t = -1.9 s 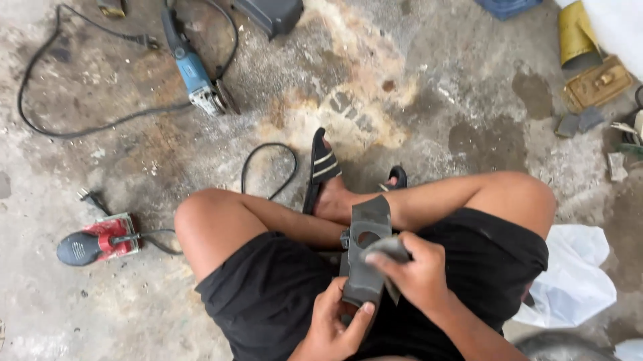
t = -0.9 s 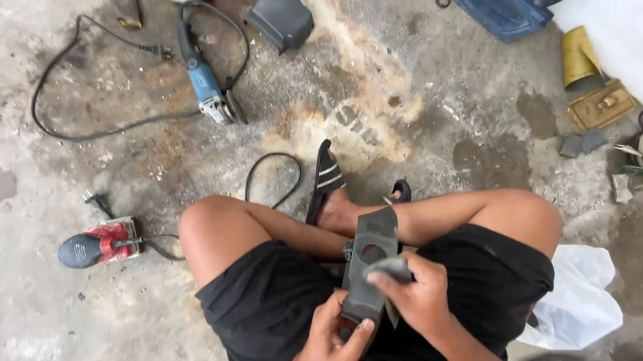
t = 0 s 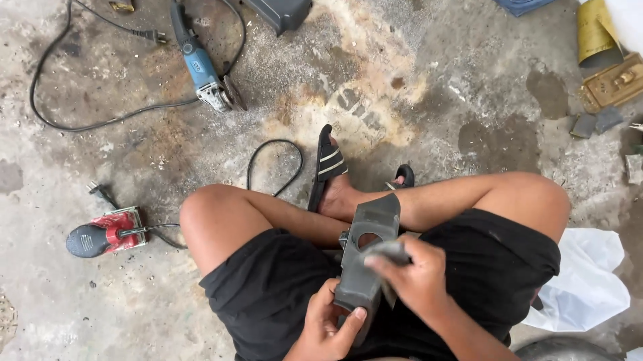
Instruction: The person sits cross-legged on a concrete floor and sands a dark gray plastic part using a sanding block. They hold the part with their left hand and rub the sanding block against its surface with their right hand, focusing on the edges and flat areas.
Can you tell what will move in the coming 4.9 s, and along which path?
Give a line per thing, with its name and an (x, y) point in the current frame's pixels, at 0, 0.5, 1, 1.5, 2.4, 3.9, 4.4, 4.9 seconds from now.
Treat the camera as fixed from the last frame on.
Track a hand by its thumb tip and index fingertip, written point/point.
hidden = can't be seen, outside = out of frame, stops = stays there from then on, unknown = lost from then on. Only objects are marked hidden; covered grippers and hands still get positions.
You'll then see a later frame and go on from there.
dark gray plastic cover: (365, 255) (368, 255) (369, 258) (361, 260) (346, 248) (353, 253) (346, 254) (327, 255)
gray sanding block: (388, 257) (392, 247) (397, 260) (430, 243) (382, 277) (376, 250) (418, 228) hidden
left hand: (362, 306)/(358, 296) (369, 309)/(363, 304) (374, 315)/(366, 313) (338, 289)/(334, 285) (382, 312)/(373, 296) (367, 320)/(344, 278) (312, 268)/(320, 237) (306, 271)/(315, 250)
right hand: (367, 258)/(377, 253) (380, 237)/(382, 237) (380, 252)/(383, 249) (427, 221)/(422, 230) (376, 265)/(369, 253) (371, 259)/(365, 252) (414, 222)/(437, 202) (353, 283)/(332, 261)

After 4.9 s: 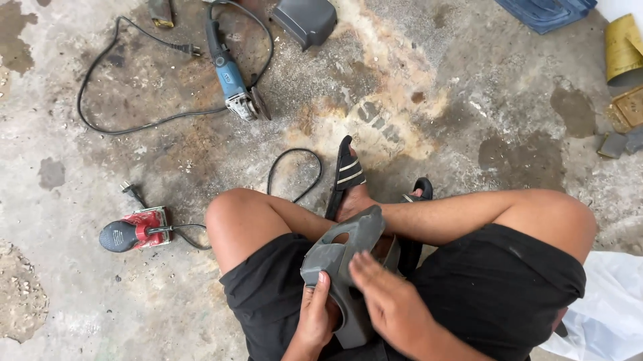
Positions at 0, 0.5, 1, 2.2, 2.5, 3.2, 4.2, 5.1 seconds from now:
dark gray plastic cover: (344, 261) (353, 267) (355, 261) (353, 259) (355, 263) (362, 271) (357, 260) (434, 275)
gray sanding block: hidden hidden hidden hidden hidden (408, 227) (396, 209) hidden
left hand: (322, 275)/(332, 255) (339, 267)/(349, 251) (347, 275)/(354, 277) (347, 273)/(354, 289) (352, 280)/(359, 309) (320, 264)/(330, 252) (362, 286)/(356, 265) (410, 304)/(410, 285)
right hand: (368, 288)/(349, 265) (385, 280)/(371, 250) (392, 276)/(380, 248) (373, 307)/(365, 271) (384, 295)/(378, 260) (412, 236)/(401, 210) (404, 247)/(388, 215) (472, 300)/(454, 266)

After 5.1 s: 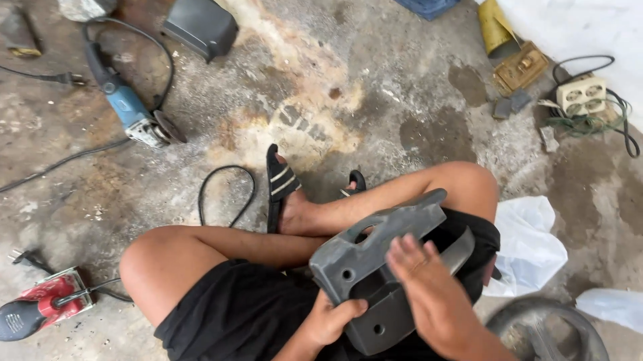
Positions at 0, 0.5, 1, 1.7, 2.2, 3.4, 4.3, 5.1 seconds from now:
dark gray plastic cover: (380, 266) (377, 285) (388, 288) (391, 289) (372, 283) (258, 167) (272, 153) (261, 160)
left hand: (363, 301)/(360, 282) (363, 318)/(355, 286) (403, 338)/(372, 275) (404, 340)/(371, 281) (374, 322)/(374, 271) (293, 196)/(284, 177) (306, 178)/(305, 164) (297, 194)/(297, 176)
right hand: (412, 284)/(390, 256) (400, 306)/(376, 280) (425, 286)/(398, 257) (433, 282)/(411, 247) (402, 301)/(375, 281) (286, 193)/(278, 161) (306, 192)/(306, 163) (307, 217)/(303, 184)

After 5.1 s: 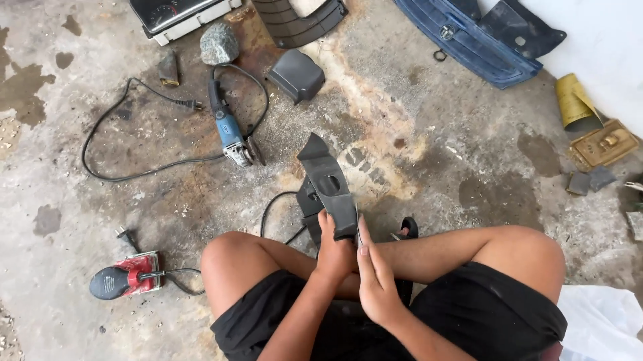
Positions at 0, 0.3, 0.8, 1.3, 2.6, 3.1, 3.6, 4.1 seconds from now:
dark gray plastic cover: (328, 191) (322, 191) (352, 212) (346, 199) (343, 197) (366, 221) (363, 229) (360, 228)
gray sanding block: (359, 233) (352, 246) (413, 195) hidden hidden (430, 185) (411, 200) (401, 203)
left hand: (353, 226)/(356, 210) (360, 223)/(349, 216) (358, 242)/(351, 211) (373, 239)/(372, 215) (379, 233)/(375, 222) (367, 253)/(366, 221) (370, 258)/(366, 224) (369, 259)/(363, 226)
right hand: (362, 248)/(362, 218) (358, 249)/(353, 223) (426, 199)/(427, 184) (368, 233)/(362, 200) (368, 255)/(364, 221) (445, 195)/(447, 176) (426, 205)/(425, 188) (415, 208)/(413, 191)

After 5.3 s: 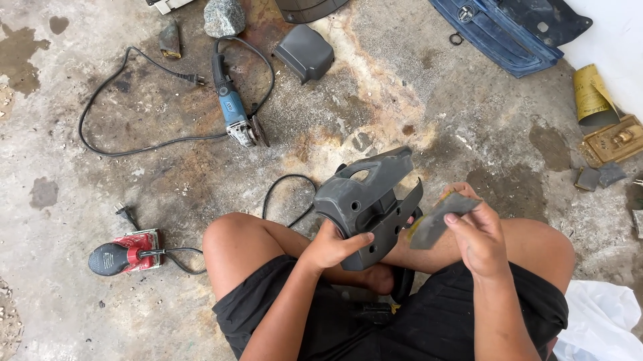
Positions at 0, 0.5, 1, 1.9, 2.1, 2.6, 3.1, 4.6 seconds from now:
gray sanding block: (440, 221) (391, 212) (381, 220) hidden hidden hidden hidden hidden
left hand: (368, 237)/(364, 207) (389, 248)/(386, 222) (382, 244)/(375, 205) (378, 242)/(377, 209) (378, 243)/(376, 211) (377, 245)/(375, 214) (377, 245)/(375, 215) (375, 239)/(376, 216)
right hand: (445, 217)/(442, 209) (376, 220)/(389, 194) (372, 227)/(363, 201) (376, 229)/(354, 207) (374, 225)/(352, 207) (370, 224)/(350, 208) (371, 235)/(346, 219) (375, 223)/(350, 209)

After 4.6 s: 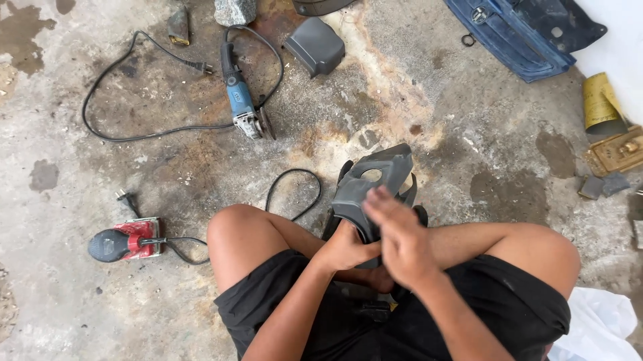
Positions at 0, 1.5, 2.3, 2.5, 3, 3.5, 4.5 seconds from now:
dark gray plastic cover: (370, 193) (374, 200) (368, 193) (365, 194) (362, 191) (364, 204) (368, 206)
left hand: (385, 237)/(386, 214) (385, 235)/(385, 206) (384, 235)/(383, 210) (381, 238)/(380, 212) (374, 231)/(375, 203) (383, 240)/(379, 198) (389, 241)/(382, 195)
right hand: (387, 220)/(363, 205) (405, 206)/(388, 188) (370, 230)/(358, 218) (370, 229)/(361, 221) (376, 231)/(361, 224) (389, 221)/(366, 212) (385, 224)/(363, 221)

